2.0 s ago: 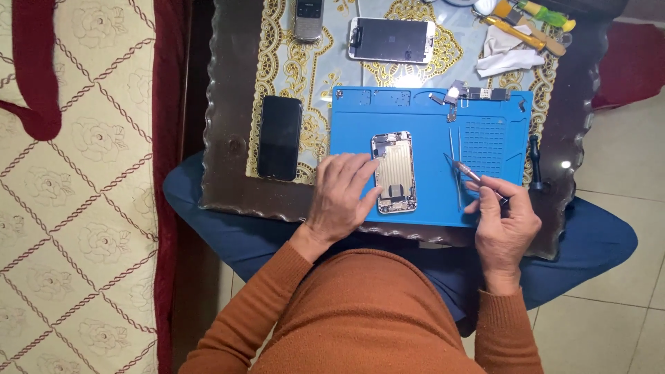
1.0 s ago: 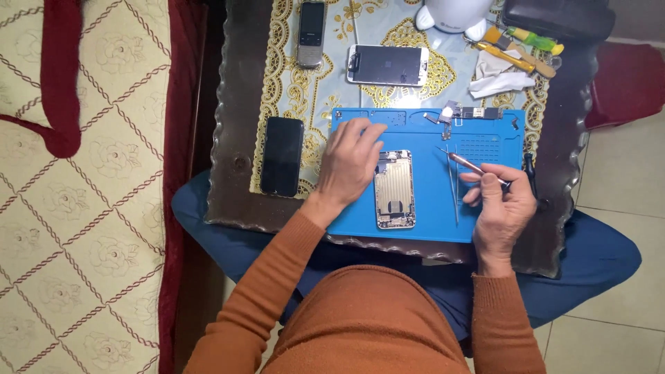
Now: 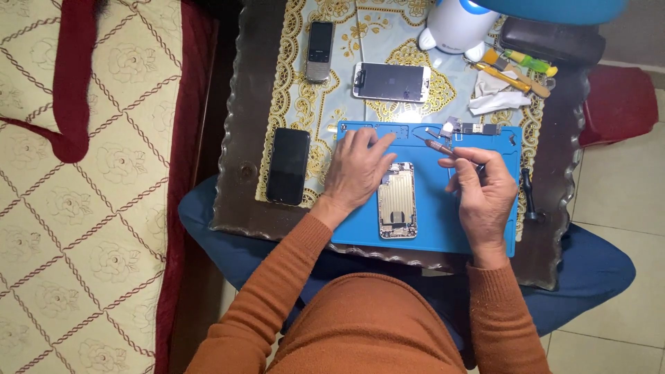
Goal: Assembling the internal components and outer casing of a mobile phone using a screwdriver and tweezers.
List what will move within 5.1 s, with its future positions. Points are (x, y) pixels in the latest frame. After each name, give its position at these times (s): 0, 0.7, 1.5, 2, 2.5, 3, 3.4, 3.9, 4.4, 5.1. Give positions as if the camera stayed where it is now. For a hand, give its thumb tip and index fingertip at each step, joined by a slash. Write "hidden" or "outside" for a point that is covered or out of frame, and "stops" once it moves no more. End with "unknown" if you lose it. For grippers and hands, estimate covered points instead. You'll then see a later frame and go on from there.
silver precision screwdriver: (453, 154) (430, 153) (426, 156) (445, 165) (440, 175) (441, 178) (440, 181) (441, 185) stops
left hand: (394, 153)/(392, 136) (389, 150)/(388, 138) (387, 150)/(388, 137) (378, 145)/(382, 147) (387, 151)/(398, 157) (392, 156)/(397, 160) (392, 157)/(395, 161) (391, 157)/(398, 168) stops
right hand: (457, 157)/(454, 151) (429, 157)/(425, 151) (430, 160)/(423, 155) (460, 168)/(456, 164) (459, 176)/(453, 173) (458, 180)/(450, 178) (454, 182)/(447, 181) (458, 188)/(452, 186) stops

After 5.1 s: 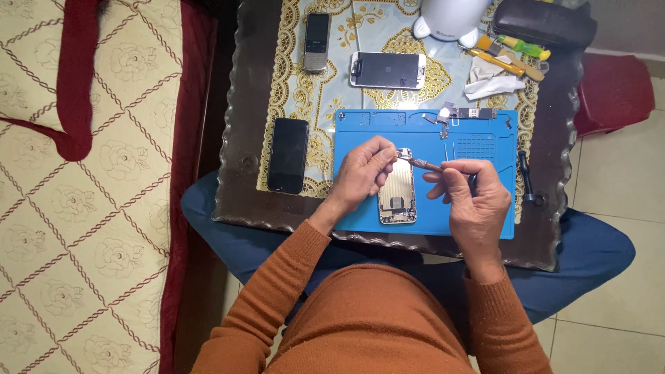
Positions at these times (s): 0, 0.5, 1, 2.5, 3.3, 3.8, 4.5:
silver precision screwdriver: (436, 168) (441, 154) (419, 147) (407, 150) (403, 149) stops
left hand: (389, 147)/(395, 158) (369, 157)/(372, 161) (385, 175)/(384, 154) stops
right hand: (448, 169)/(444, 170) (450, 150)/(449, 153) (424, 141)/(425, 144) (406, 151)/(411, 146) (410, 142)/(419, 145) stops

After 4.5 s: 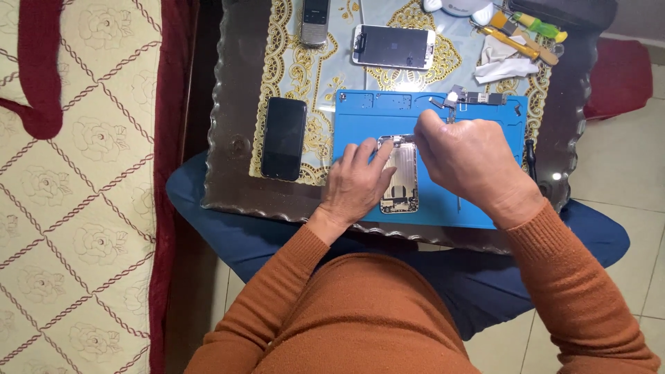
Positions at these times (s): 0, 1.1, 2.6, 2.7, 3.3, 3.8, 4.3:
right hand: (425, 132)/(430, 135) (426, 128)/(433, 132) (426, 123)/(450, 130) (422, 127)/(444, 134) (425, 121)/(435, 121) (416, 125)/(435, 123) (408, 121)/(439, 131)

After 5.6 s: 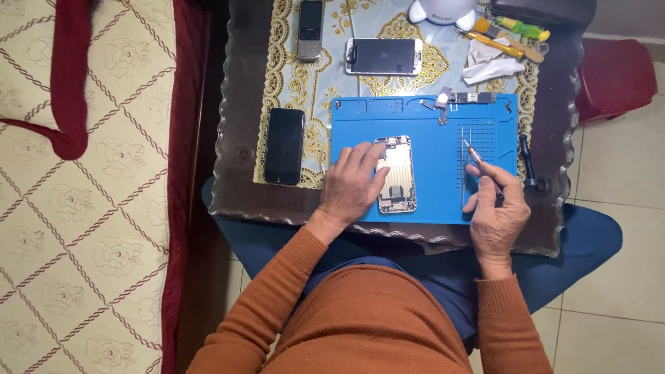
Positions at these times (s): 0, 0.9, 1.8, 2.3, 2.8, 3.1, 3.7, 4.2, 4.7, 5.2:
silver precision screwdriver: (482, 166) (468, 164) (424, 123) (424, 124) (423, 126) (423, 125) (434, 131) (430, 141) (425, 145) (423, 147)
thin metal tweezers: (462, 175) (470, 133) stops
left hand: (388, 167)/(384, 144) (381, 165)/(387, 140) (382, 165)/(385, 140) (384, 140)/(387, 121) (390, 123)/(393, 107) (388, 124)/(389, 108) (379, 118)/(384, 110) (373, 130)/(383, 132) (374, 133)/(384, 139) (375, 133)/(383, 140)
right hand: (486, 174)/(481, 164) (470, 165)/(472, 159) (430, 127)/(428, 123) (427, 129)/(426, 124) (429, 131)/(426, 126) (427, 132)/(426, 127) (442, 132)/(439, 129) (449, 137)/(445, 140) (441, 140)/(436, 144) (438, 142)/(433, 147)

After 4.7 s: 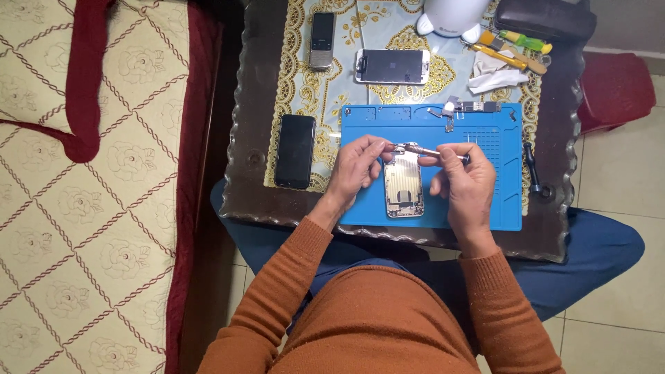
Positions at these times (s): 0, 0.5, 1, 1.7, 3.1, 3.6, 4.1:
silver precision screwdriver: (430, 153) (429, 155) (431, 154) (482, 160) (481, 165) (447, 137) (437, 142)
left hand: (381, 141)/(391, 146) (382, 141)/(389, 148) (384, 141)/(389, 147) (395, 122)/(397, 122) (383, 136)/(396, 129) stops
right hand: (446, 148)/(441, 153) (443, 151)/(438, 155) (443, 152)/(441, 154) (489, 160)/(487, 159) (488, 164)/(487, 164) (455, 142)/(455, 139) (446, 148)/(443, 144)

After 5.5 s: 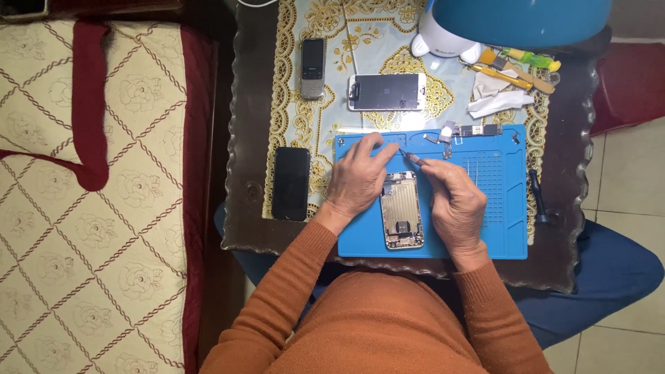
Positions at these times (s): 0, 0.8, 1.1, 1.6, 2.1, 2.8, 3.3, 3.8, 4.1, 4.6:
silver precision screwdriver: (423, 165) (431, 163) (431, 161) (432, 161) (431, 161) (434, 163) (433, 164) (453, 170) (467, 174) (453, 162)
left hand: (376, 157)/(395, 145) (372, 153)/(386, 146) (372, 152)/(386, 146) (371, 151)/(385, 147) (382, 153)/(395, 144) (388, 152)/(393, 144) (392, 153)/(400, 143) (392, 155)/(395, 143) (396, 158)/(398, 145) (397, 155)/(400, 141)
right hand: (432, 170)/(421, 168) (437, 170)/(436, 165) (436, 167)/(438, 161) (436, 164)/(438, 162) (438, 162)/(438, 166) (440, 166)/(440, 166) (437, 170)/(439, 166) (457, 174)/(459, 170) (470, 177)/(474, 174) (456, 165)/(460, 161)

